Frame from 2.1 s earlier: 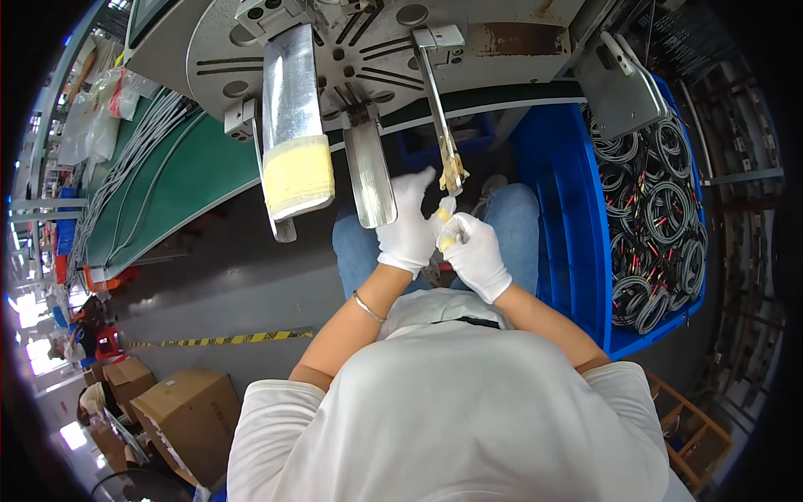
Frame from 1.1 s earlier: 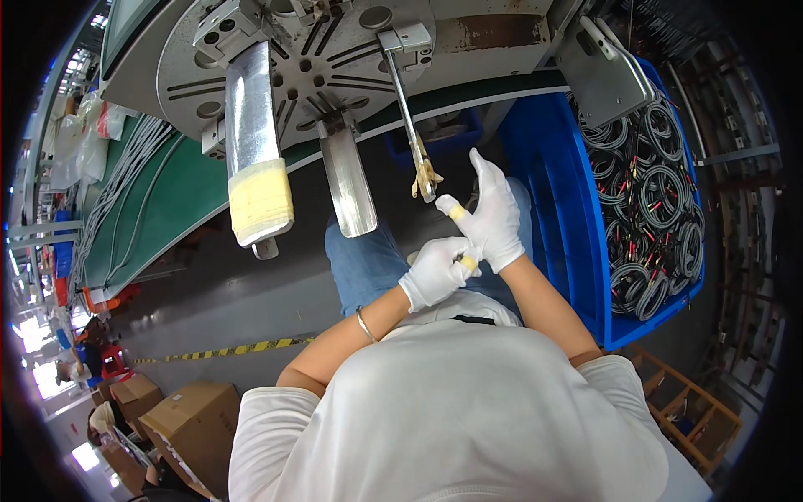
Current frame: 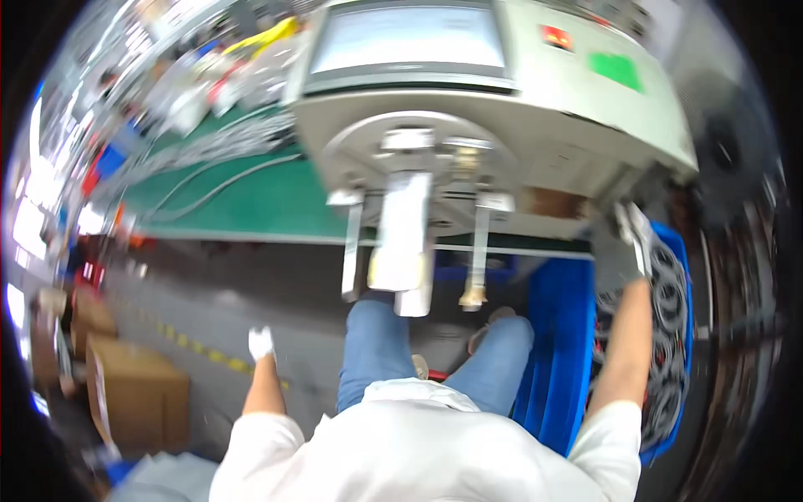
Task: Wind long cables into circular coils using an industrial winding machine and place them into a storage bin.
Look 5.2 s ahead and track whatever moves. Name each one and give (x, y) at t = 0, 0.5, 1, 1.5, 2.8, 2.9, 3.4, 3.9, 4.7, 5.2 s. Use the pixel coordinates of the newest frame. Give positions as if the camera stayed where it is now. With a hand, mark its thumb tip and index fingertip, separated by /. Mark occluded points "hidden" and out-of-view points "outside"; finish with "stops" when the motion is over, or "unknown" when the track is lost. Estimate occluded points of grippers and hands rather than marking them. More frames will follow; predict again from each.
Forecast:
grey braided cable with red and black plugs: (226, 183) (226, 183) (207, 215) (165, 140) (349, 247) (355, 290) (408, 268) (370, 146) (386, 167) (364, 189)
left hand: (266, 327)/(259, 327) (277, 182)/(266, 158) (287, 171)/(283, 176) (162, 121)/(173, 109) (323, 257)/(340, 228) (343, 296)/(363, 279) (378, 273)/(393, 257) (351, 159)/(336, 142) (359, 201)/(343, 186) (297, 234)/(296, 234)
right hand: (610, 220)/(618, 209) (631, 260)/(637, 248) (526, 386)/(533, 380) (546, 360)/(549, 353) (507, 313)/(503, 294) (531, 299)/(521, 286) (535, 275)/(525, 263) (482, 222)/(500, 218) (483, 194)/(494, 193) (491, 190)/(501, 195)

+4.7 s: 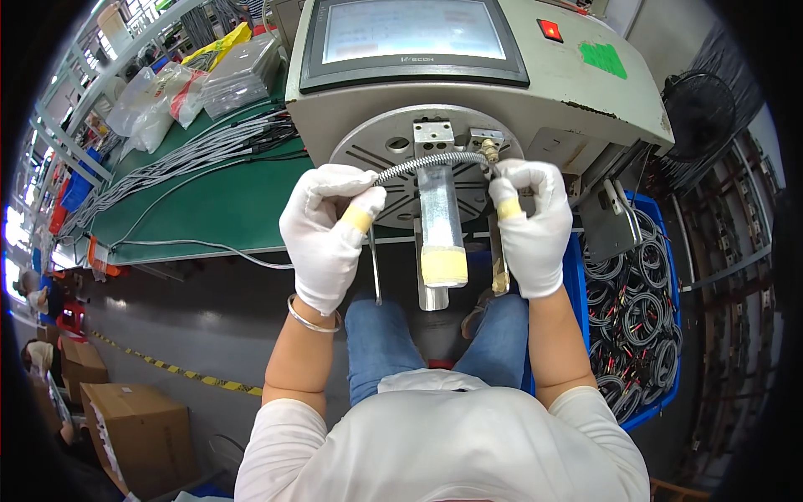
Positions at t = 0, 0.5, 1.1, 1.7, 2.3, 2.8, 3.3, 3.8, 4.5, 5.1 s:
grey braided cable with red and black plugs: (420, 162) (377, 186) (381, 193) (430, 195) (440, 213) (436, 223) (431, 219) (445, 363) (504, 328) (526, 312)
left hand: (380, 199)/(363, 185) (294, 243)/(292, 243) (299, 246)/(297, 244) (308, 278)/(308, 275) (310, 284)/(308, 281) (316, 276)/(314, 264) (408, 298)/(345, 187) (416, 329)/(393, 278) (499, 336)/(489, 327) (514, 285)/(508, 286)
right hand: (495, 181)/(506, 180) (499, 177)/(510, 181) (568, 230)/(566, 232) (572, 256)/(570, 259) unknown

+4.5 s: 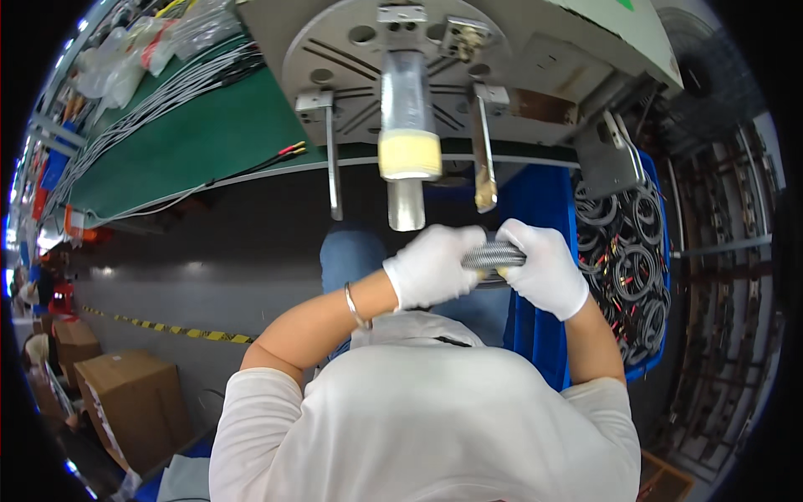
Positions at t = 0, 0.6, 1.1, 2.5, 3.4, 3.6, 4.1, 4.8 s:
grey braided cable with red and black plugs: (489, 261) (514, 245) (573, 284) (625, 117) (554, 239) (552, 246) (541, 248) (564, 242)
left hand: (484, 270)/(472, 259) (501, 215)/(494, 215) (583, 246)/(560, 261) (600, 102)/(596, 93) (548, 238)/(547, 221) (538, 250)/(535, 234) (524, 255)/(516, 251) (564, 274)/(534, 273)
right hand: (497, 261)/(505, 248) (514, 249)/(520, 253) (589, 208)/(596, 212) (620, 112)/(619, 107) (563, 247)/(561, 230) (570, 256)/(571, 247) (559, 272)/(562, 269) (575, 220)/(584, 191)

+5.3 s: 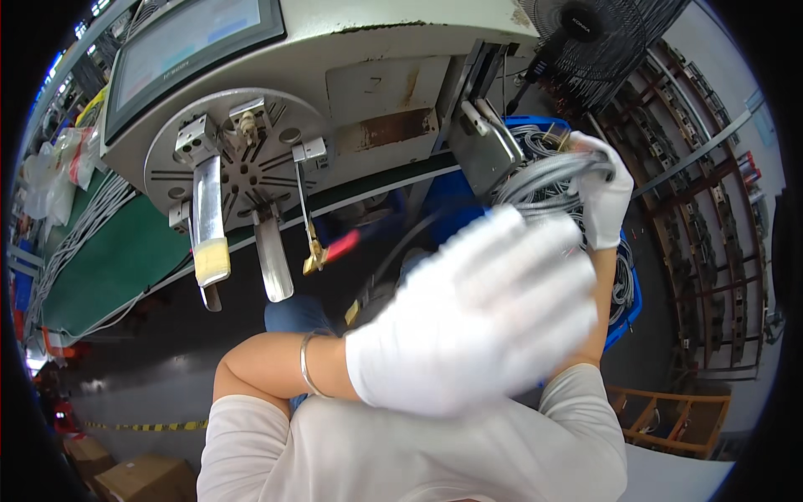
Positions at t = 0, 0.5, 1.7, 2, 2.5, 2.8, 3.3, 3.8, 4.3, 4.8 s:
grey braided cable with red and black plugs: (552, 186) (509, 96) (503, 165) (469, 278) (571, 249) hidden hidden hidden hidden hidden
grey braided cable with red and black plugs: (119, 316) (119, 316) (119, 316) (119, 316) (119, 316) (119, 316) (119, 316) (102, 288) hidden (277, 127)
left hand: (534, 345)/(568, 310) (503, 122)/(495, 120) (459, 165)/(463, 149) (449, 317)/(446, 319) (369, 301)/(375, 302) (276, 305)/(280, 303) (143, 288)/(134, 262) (107, 295)/(102, 285) unknown
right hand: (580, 164)/(577, 137) (528, 75)/(519, 73) (539, 124)/(551, 104) (497, 276)/(492, 263) (588, 261)/(585, 263) (522, 248)/(513, 249) (448, 265)/(439, 270) (451, 263)/(442, 267) (458, 252)/(448, 255) (479, 244)/(468, 245)

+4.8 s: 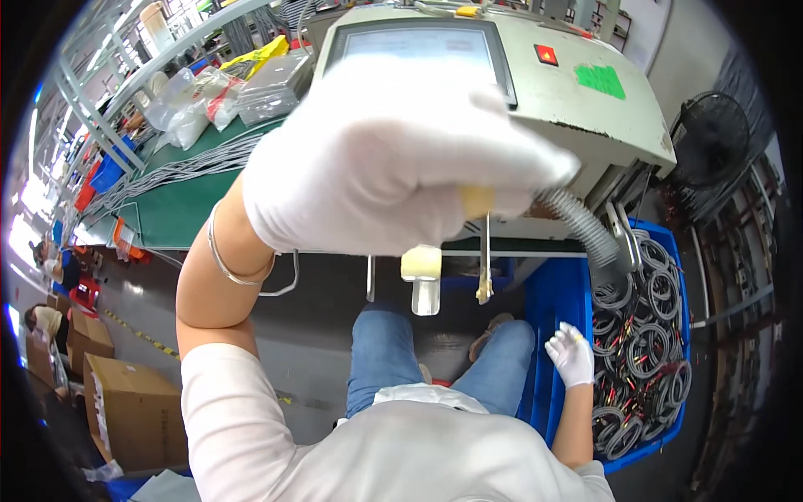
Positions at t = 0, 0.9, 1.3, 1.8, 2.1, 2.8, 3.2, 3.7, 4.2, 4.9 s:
grey braided cable with red and black plugs: (565, 207) (457, 168) (422, 196) (442, 165) (419, 177) (385, 196) (425, 193) (446, 207) (447, 221) (425, 232)
left hand: (484, 187)/(550, 168) (442, 176)/(436, 159) (401, 208)/(398, 185) (418, 178)/(421, 160) (361, 207)/(364, 193) (313, 251)/(317, 244) (313, 258)/(318, 251) (315, 280)/(321, 277) (317, 285)/(322, 281) (388, 320)/(359, 190)
right hand: (573, 327)/(563, 326) (483, 201)/(493, 201) (472, 268)/(488, 259) (489, 224)/(500, 214) (492, 193)/(503, 189) (566, 213)/(563, 213) (585, 230)/(577, 231) (593, 242)/(586, 242) unknown

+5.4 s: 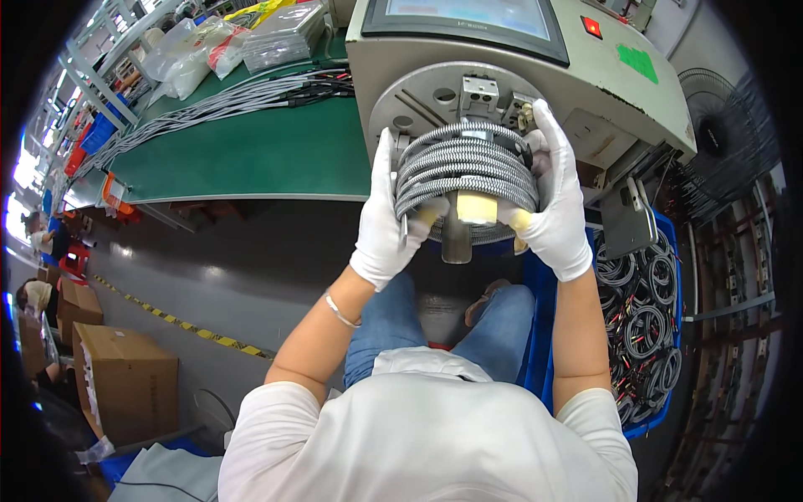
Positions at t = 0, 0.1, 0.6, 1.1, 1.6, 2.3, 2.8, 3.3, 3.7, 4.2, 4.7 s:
grey braided cable with red and black plugs: (467, 179) (465, 211) (512, 328) (552, 292) (574, 316) (659, 342) (659, 170) (653, 174) (632, 310) (577, 287) (554, 288)
left hand: (442, 209)/(387, 134) (428, 226)/(392, 163) (481, 319)/(493, 301) (533, 272)/(532, 270) (572, 293)/(552, 301) (639, 303)/(643, 243) (633, 173)/(628, 163) (632, 170)/(621, 159) (595, 259)/(600, 235) (557, 298)/(558, 279) (543, 286)/(543, 270)
right hand: (487, 214)/(535, 111) (488, 247)/(525, 145) (512, 337)/(522, 321) (554, 300)/(559, 297) (597, 290)/(594, 272) (677, 254)/(666, 259) (651, 175)/(648, 180) (643, 173)/(639, 174) (657, 233)/(660, 217) (590, 284)/(590, 270) (563, 295)/(560, 278)

